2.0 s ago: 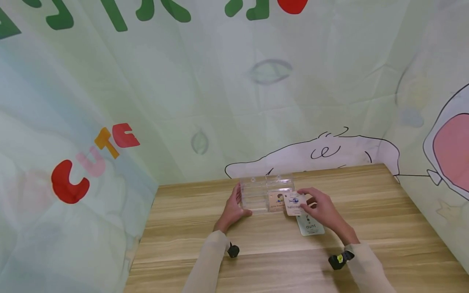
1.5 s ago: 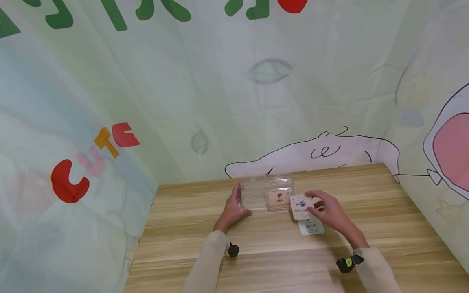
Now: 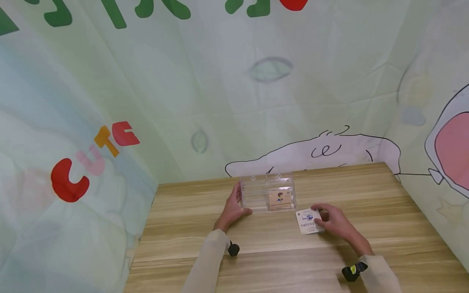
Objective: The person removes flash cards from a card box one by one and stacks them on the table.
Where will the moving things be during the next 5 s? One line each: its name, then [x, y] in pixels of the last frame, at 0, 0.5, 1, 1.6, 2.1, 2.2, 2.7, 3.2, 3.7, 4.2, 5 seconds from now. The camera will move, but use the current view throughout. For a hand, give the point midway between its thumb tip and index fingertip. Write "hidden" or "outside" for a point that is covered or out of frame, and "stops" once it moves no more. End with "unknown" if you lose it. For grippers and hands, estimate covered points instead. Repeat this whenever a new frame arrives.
right hand: [303, 213] [304, 214] [304, 214] [304, 214] [305, 214] [305, 213] [298, 204] [285, 198] [280, 197] stops

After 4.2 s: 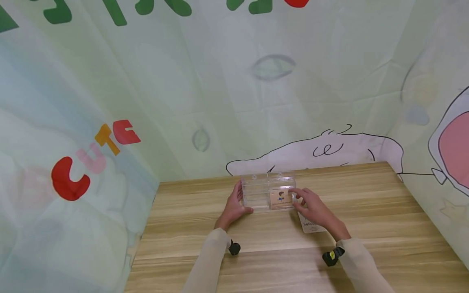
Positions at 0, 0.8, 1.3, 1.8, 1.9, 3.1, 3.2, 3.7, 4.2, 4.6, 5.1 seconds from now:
orange flash card with child in blue: [281, 199] [282, 198] [282, 198] [282, 198] [282, 198] [286, 198] [288, 197] [295, 197] [301, 200] [308, 205] [314, 215]
right hand: [281, 196] [282, 197] [281, 196] [280, 199] [280, 199] [281, 194] [283, 193] [289, 192] [295, 195] [302, 200] [309, 208]

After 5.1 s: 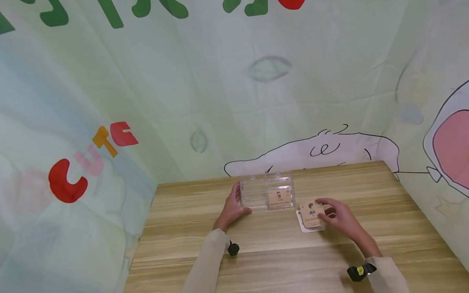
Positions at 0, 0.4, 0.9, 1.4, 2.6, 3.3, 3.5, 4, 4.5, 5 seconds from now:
orange flash card with child in blue: [311, 214] [311, 218] [310, 218] [309, 219] [309, 220] stops
right hand: [307, 207] [306, 210] [304, 211] [303, 214] [302, 215] [302, 215] [302, 215] [302, 212] [301, 206] [292, 201]

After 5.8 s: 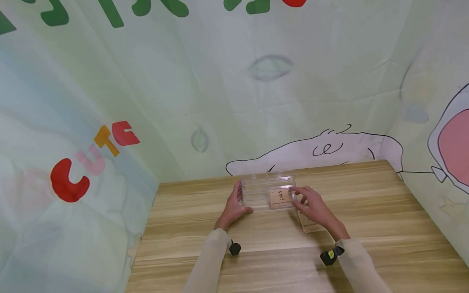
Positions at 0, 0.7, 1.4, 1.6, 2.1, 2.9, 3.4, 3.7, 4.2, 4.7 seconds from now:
orange flash card with standing child: [281, 198] [281, 198] [281, 198] [281, 198] [282, 198] [282, 197] [283, 197] [286, 195] [292, 194] [299, 195]
right hand: [281, 194] [281, 196] [281, 195] [281, 196] [280, 198] [279, 195] [280, 191] [281, 188] [286, 188] [294, 190]

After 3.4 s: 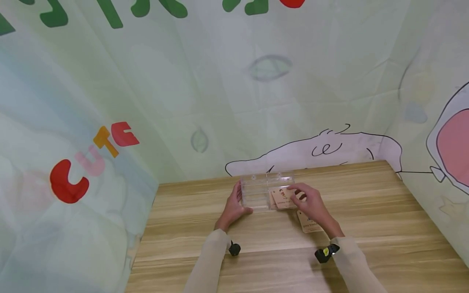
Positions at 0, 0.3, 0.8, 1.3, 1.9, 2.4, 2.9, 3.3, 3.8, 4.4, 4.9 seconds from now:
orange flash card with standing child: [283, 197] [285, 195] [291, 194] [299, 195] [306, 202] [309, 210] [310, 216] [311, 218] stops
right hand: [279, 192] [281, 189] [286, 188] [294, 190] [301, 196] [303, 203] [303, 208] [304, 211] stops

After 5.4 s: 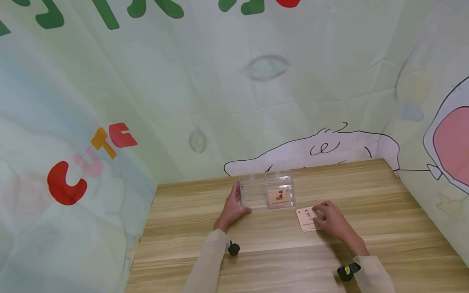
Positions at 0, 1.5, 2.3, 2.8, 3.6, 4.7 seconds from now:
right hand: [302, 213] [293, 197] [278, 194] [279, 195] [280, 196] [277, 200]

